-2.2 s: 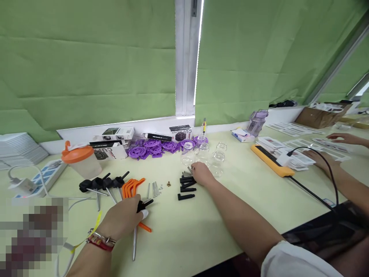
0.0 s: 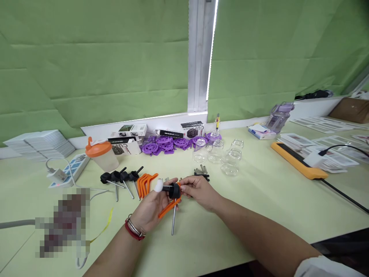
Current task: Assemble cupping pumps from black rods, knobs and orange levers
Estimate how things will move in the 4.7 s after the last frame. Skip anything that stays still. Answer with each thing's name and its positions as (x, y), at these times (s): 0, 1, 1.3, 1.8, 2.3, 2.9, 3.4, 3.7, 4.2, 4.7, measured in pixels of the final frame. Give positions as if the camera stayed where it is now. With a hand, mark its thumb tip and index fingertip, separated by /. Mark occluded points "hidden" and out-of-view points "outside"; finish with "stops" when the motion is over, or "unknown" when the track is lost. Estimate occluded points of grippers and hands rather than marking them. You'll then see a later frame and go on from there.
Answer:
black pump knob with metal rod: (175, 193) (167, 194) (141, 177) (132, 176) (129, 177) (138, 177) (151, 171) (152, 171) (169, 172) (184, 156)
orange lever: (168, 209) (159, 209) (139, 191) (133, 188) (132, 186) (140, 186) (157, 174) (155, 172) (161, 187) (148, 177)
small metal pin: hidden (178, 187) (177, 180) (162, 181) (160, 184) hidden hidden hidden hidden hidden
left hand: (163, 178)/(179, 179) (158, 177)/(173, 184) (127, 170)/(145, 170) (114, 173)/(127, 171) (114, 173)/(126, 171) (133, 172)/(138, 169) (162, 179)/(161, 180) (159, 179)/(161, 181) (161, 181)/(167, 191) (152, 178)/(147, 175)
right hand: (180, 187)/(178, 188) (179, 189)/(182, 189) (182, 181)/(184, 183) (169, 191)/(165, 192) (163, 193)/(165, 196) (155, 190)/(159, 200) (157, 194)/(158, 191) (157, 191)/(159, 190) (171, 179)/(167, 166) (184, 159)/(187, 150)

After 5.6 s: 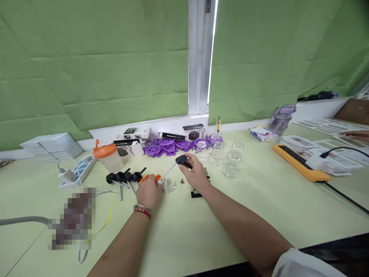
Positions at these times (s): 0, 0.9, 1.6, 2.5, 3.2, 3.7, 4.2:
black pump knob with metal rod: (180, 161) (173, 168) (124, 171) stops
left hand: (158, 181)/(156, 183) (163, 184)/(165, 173) (126, 181)/(126, 183) (136, 178)/(136, 172) (135, 181)/(140, 173) stops
right hand: (180, 165)/(183, 156) (174, 174)/(175, 162) (167, 191)/(162, 186) (177, 223)/(177, 226) (176, 221)/(178, 222) stops

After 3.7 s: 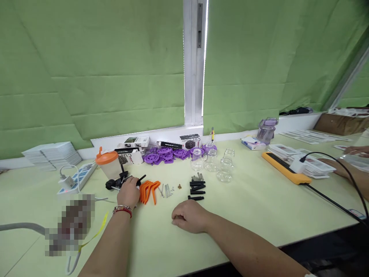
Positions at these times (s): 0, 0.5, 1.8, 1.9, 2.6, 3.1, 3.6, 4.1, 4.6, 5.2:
black pump knob with metal rod: (137, 182) (135, 183) (144, 182) (144, 182) (150, 170) (158, 177) (162, 180) (162, 197) (164, 208) (164, 207)
left hand: (134, 188)/(139, 179) (134, 187)/(137, 179) (153, 180)/(149, 176) (153, 180)/(150, 176) (154, 172)/(151, 162) (162, 179)/(162, 170) (170, 183)/(168, 176) (169, 201)/(169, 195) (172, 211)/(171, 210) (172, 211)/(169, 210)
right hand: (175, 223)/(175, 224) (175, 223)/(176, 224) (183, 182)/(177, 185) (183, 183)/(179, 187) (187, 171)/(185, 173) (193, 169)/(194, 171) (189, 173)/(190, 174) (187, 199)/(189, 201) (192, 200)/(194, 199) (194, 200)/(196, 200)

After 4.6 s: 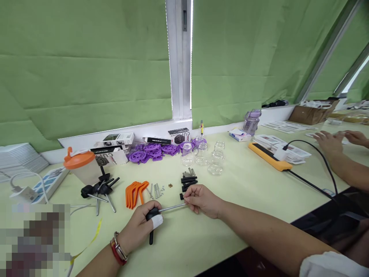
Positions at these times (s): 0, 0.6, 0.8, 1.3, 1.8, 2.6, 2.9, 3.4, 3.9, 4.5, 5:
right hand: (184, 200)/(187, 198) (187, 200)/(188, 199) (186, 200)/(187, 198) (184, 198)/(187, 199) (182, 198)/(187, 202) (183, 194)/(188, 206) (182, 194)/(188, 203) (182, 201)/(185, 198) stops

